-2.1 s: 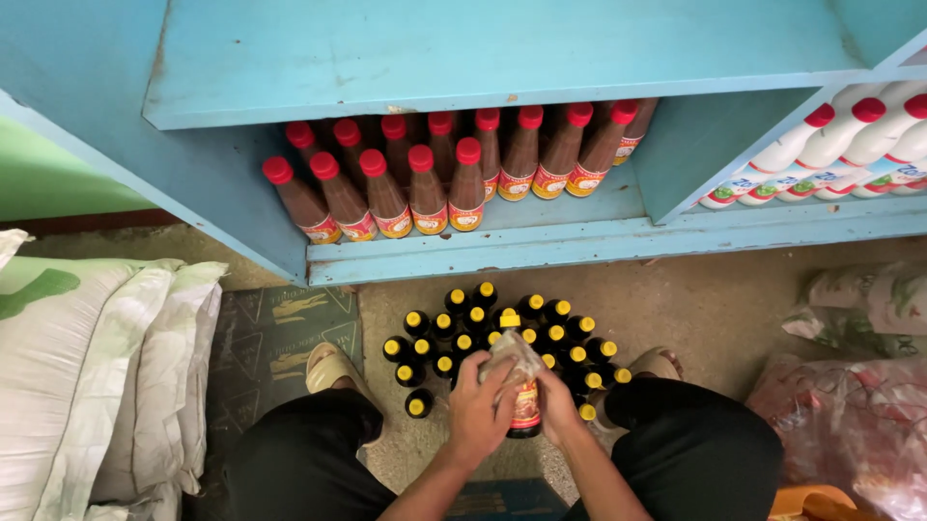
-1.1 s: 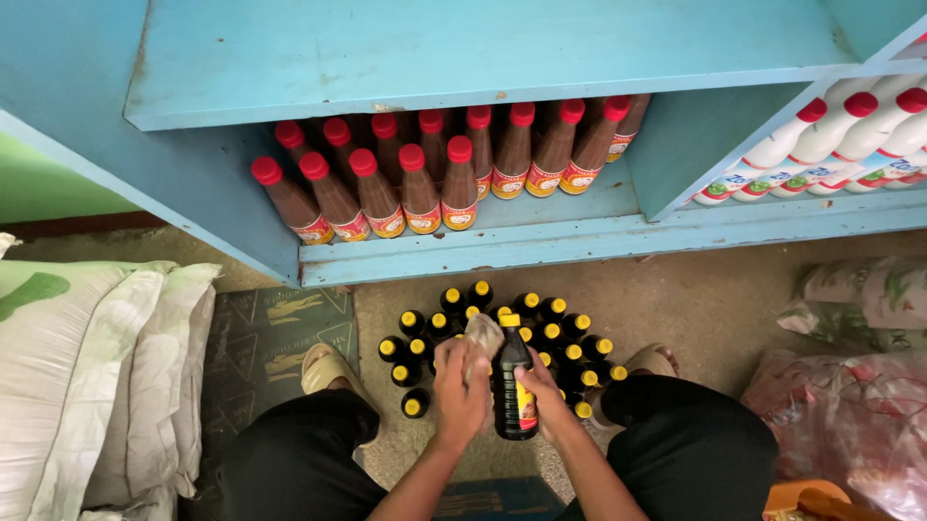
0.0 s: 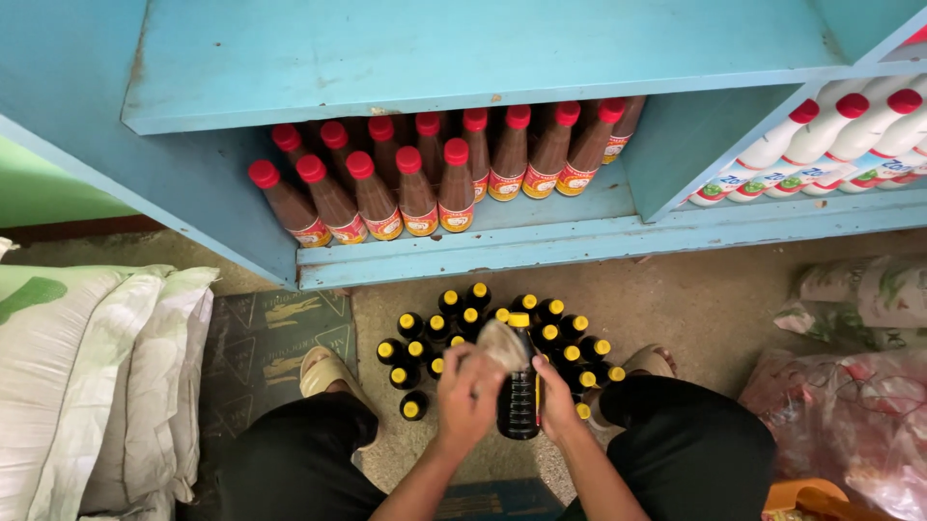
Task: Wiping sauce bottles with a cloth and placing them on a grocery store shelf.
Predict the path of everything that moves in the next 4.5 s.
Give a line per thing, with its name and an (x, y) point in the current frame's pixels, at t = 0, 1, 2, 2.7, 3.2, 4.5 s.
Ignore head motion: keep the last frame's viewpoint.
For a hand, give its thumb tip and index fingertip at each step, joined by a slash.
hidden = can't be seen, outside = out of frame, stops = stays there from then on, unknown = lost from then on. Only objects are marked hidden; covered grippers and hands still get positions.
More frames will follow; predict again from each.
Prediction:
dark sauce bottle with yellow cap: (520, 385) (521, 385) (542, 351) (533, 371) (548, 359) (560, 359)
folded brownish-gray cloth: (500, 347) (486, 370) (523, 369) (502, 359) (525, 373) (534, 390)
left hand: (494, 369)/(494, 355) (489, 360)/(481, 335) (521, 388)/(527, 371) (502, 377)/(498, 347) (521, 400)/(528, 368) (537, 413)/(545, 394)
right hand: (536, 360)/(519, 347) (539, 361)/(519, 343) (553, 348)/(547, 342) (541, 357)/(539, 337) (557, 351)/(552, 339) (585, 344)/(577, 336)

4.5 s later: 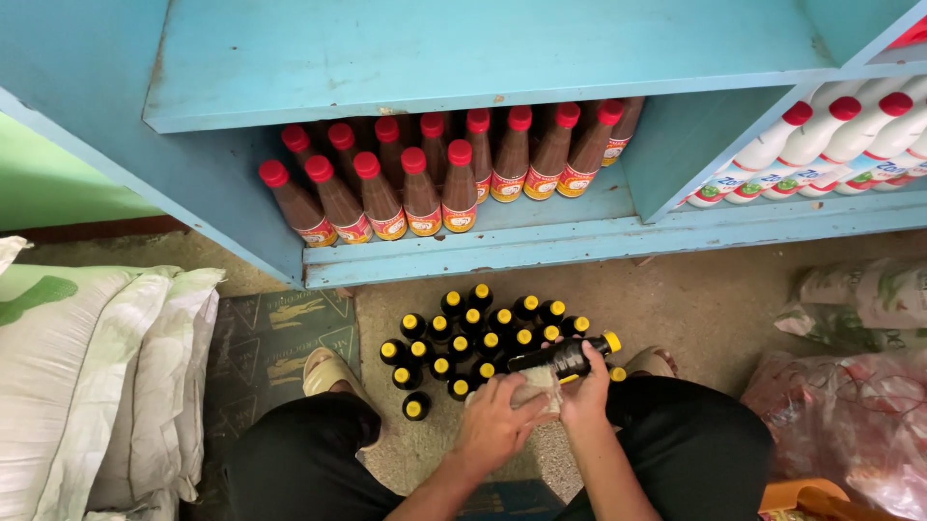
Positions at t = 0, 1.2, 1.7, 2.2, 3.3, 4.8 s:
dark sauce bottle with yellow cap: (561, 360) (559, 362) (550, 368) (560, 374) (544, 352) (532, 369)
folded brownish-gray cloth: (536, 391) (529, 384) (488, 382) (527, 385) (508, 405) (511, 377)
left hand: (539, 414)/(547, 395) (527, 402)/(542, 394) (481, 356)/(473, 332) (530, 399)/(531, 381) (516, 383)/(495, 353) (514, 388)/(509, 362)
right hand: (586, 346)/(578, 338) (588, 344)/(569, 344) (586, 340)/(561, 333) (592, 342)/(563, 338) (543, 356)/(549, 331) (540, 357)/(545, 332)

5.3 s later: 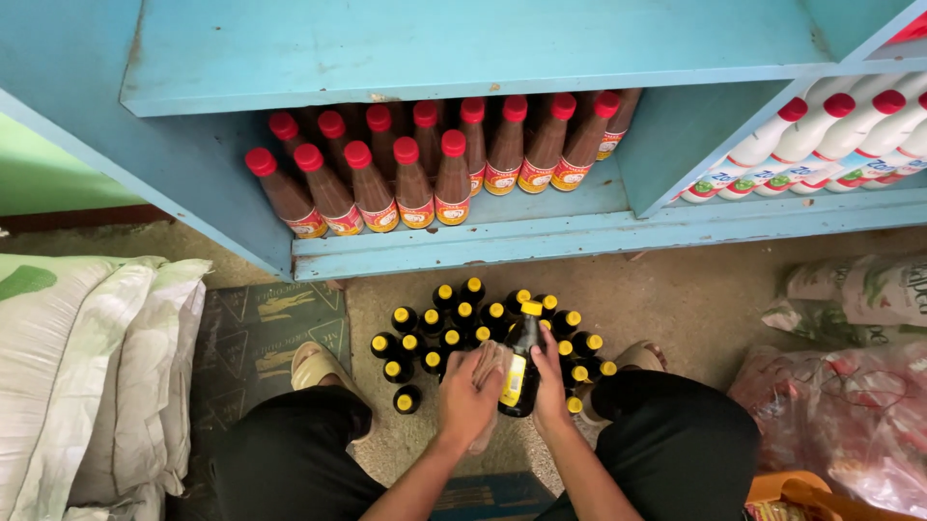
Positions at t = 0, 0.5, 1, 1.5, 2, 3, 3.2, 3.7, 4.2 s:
dark sauce bottle with yellow cap: (523, 365) (524, 366) (533, 365) (529, 370) (530, 368) (546, 358) (546, 362) (552, 359) (559, 350)
folded brownish-gray cloth: (490, 376) (499, 370) (509, 371) (494, 378) (495, 388) (522, 377) (499, 386) (497, 397) (500, 399)
left hand: (498, 374)/(490, 349) (501, 385)/(499, 353) (517, 389)/(512, 354) (499, 374)/(491, 340) (499, 373)/(485, 347) (522, 404)/(520, 365) (498, 376)/(493, 350) (494, 367)/(490, 353) (496, 373)/(496, 359)
right hand: (536, 352)/(539, 326) (541, 353)/(538, 329) (552, 347)/(528, 354) (556, 348)/(534, 347) (558, 347)/(532, 347) (577, 342)/(527, 342) (576, 343)/(530, 342) (591, 338)/(546, 330) (589, 338)/(564, 322)

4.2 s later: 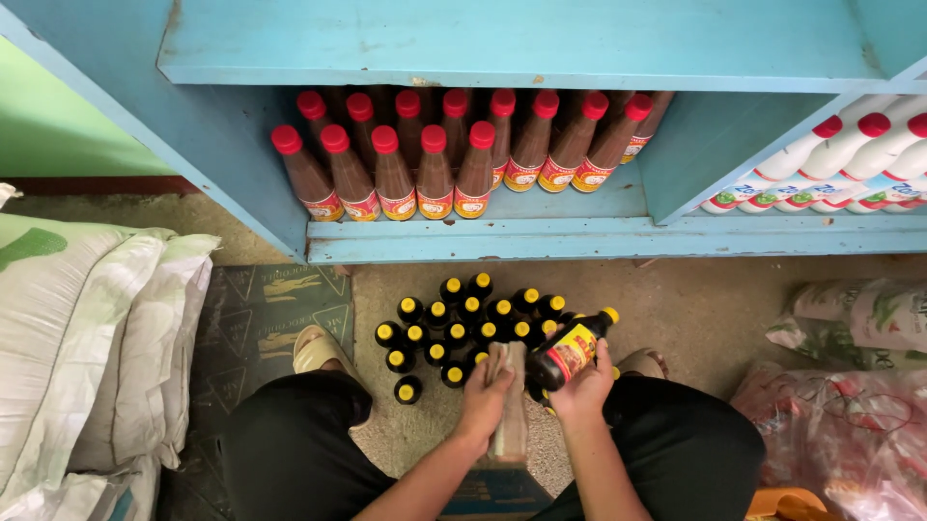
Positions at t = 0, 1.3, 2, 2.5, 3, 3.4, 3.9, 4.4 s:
dark sauce bottle with yellow cap: (569, 352) (556, 344) (537, 355) (539, 351) (506, 375) (505, 377) (514, 365) (510, 375)
folded brownish-gray cloth: (508, 397) (523, 361) (492, 395) (488, 363) (493, 352) (474, 357) (474, 354) (494, 342)
left hand: (506, 370)/(506, 356) (525, 387)/(518, 352) (478, 355)/(484, 339) (490, 345)/(475, 325) (498, 358)/(481, 330) (471, 341)/(471, 328) (475, 337)/(468, 324) (498, 354)/(490, 336)
right hand: (602, 341)/(576, 324) (572, 342)/(567, 334) (546, 362)/(546, 333) (558, 344)/(551, 337) (514, 371)/(513, 344) (514, 369)/(510, 342) (531, 353)/(516, 339) (512, 367)/(511, 344)

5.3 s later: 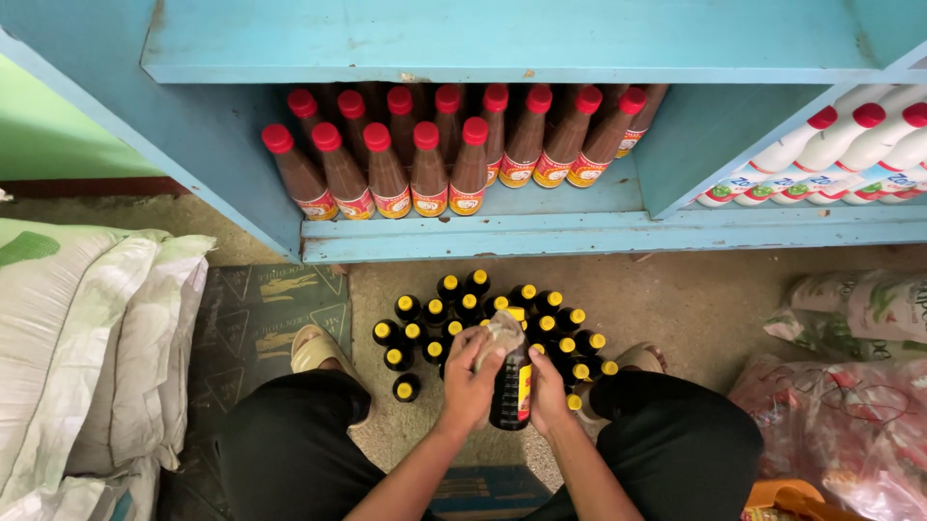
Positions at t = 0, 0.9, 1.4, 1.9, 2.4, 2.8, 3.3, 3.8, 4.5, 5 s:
dark sauce bottle with yellow cap: (513, 375) (518, 369) (517, 370) (522, 371) (513, 376) (506, 376) (511, 368) (516, 360) (517, 362) (540, 349)
folded brownish-gray cloth: (498, 340) (485, 369) (490, 355) (506, 351) (483, 365) (481, 364) (485, 368) (488, 368) (478, 339) (498, 336)
left hand: (496, 355)/(491, 333) (488, 349)/(483, 331) (497, 355)/(489, 327) (508, 367)/(510, 338) (484, 344)/(484, 330) (481, 346)/(478, 331) (488, 350)/(480, 334) (502, 351)/(488, 330) (488, 350)/(488, 332) (515, 363)/(502, 305)
right hand: (534, 351)/(506, 349) (542, 343)/(517, 346) (538, 344)/(514, 350) (542, 341)/(513, 346) (538, 344)/(512, 339) (505, 370)/(506, 343) (516, 361)/(515, 338) (526, 353)/(520, 335) (524, 357)/(518, 333) (560, 346)/(558, 310)

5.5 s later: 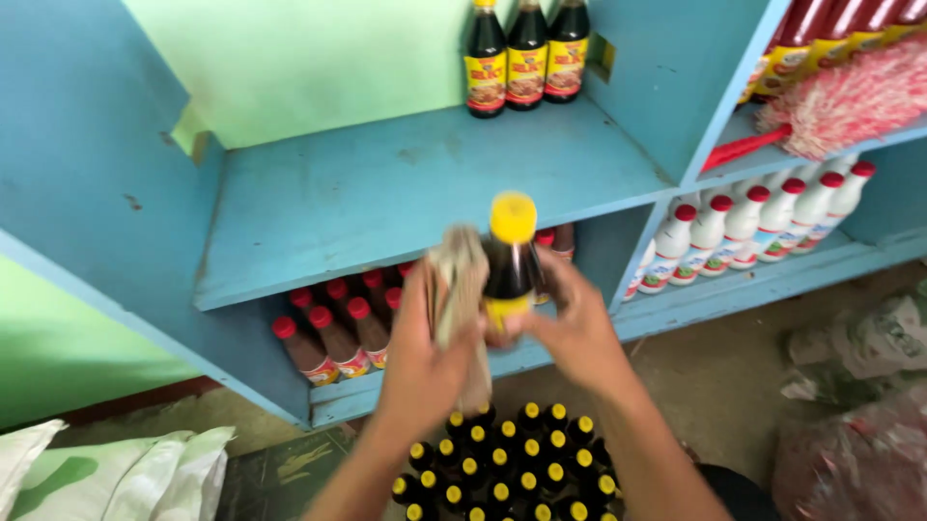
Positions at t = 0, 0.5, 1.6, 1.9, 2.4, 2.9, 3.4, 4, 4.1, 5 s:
dark sauce bottle with yellow cap: (510, 278) (455, 149) (451, 76) (446, 74) (451, 69) stops
folded brownish-gray cloth: (461, 307) (433, 176) (439, 133) (438, 139) (442, 139) (434, 128) stops
left hand: (477, 327)/(451, 254) (448, 170)/(396, 118) (439, 127)/(419, 126) (438, 122)/(413, 121) (442, 123)/(413, 119) (434, 105)/(411, 94) (444, 110)/(419, 84) stops
right hand: (507, 328)/(519, 249) (456, 175)/(470, 131) (471, 132)/(472, 113) (470, 140)/(467, 109) (469, 141)/(469, 102) (470, 144)/(470, 106) stops

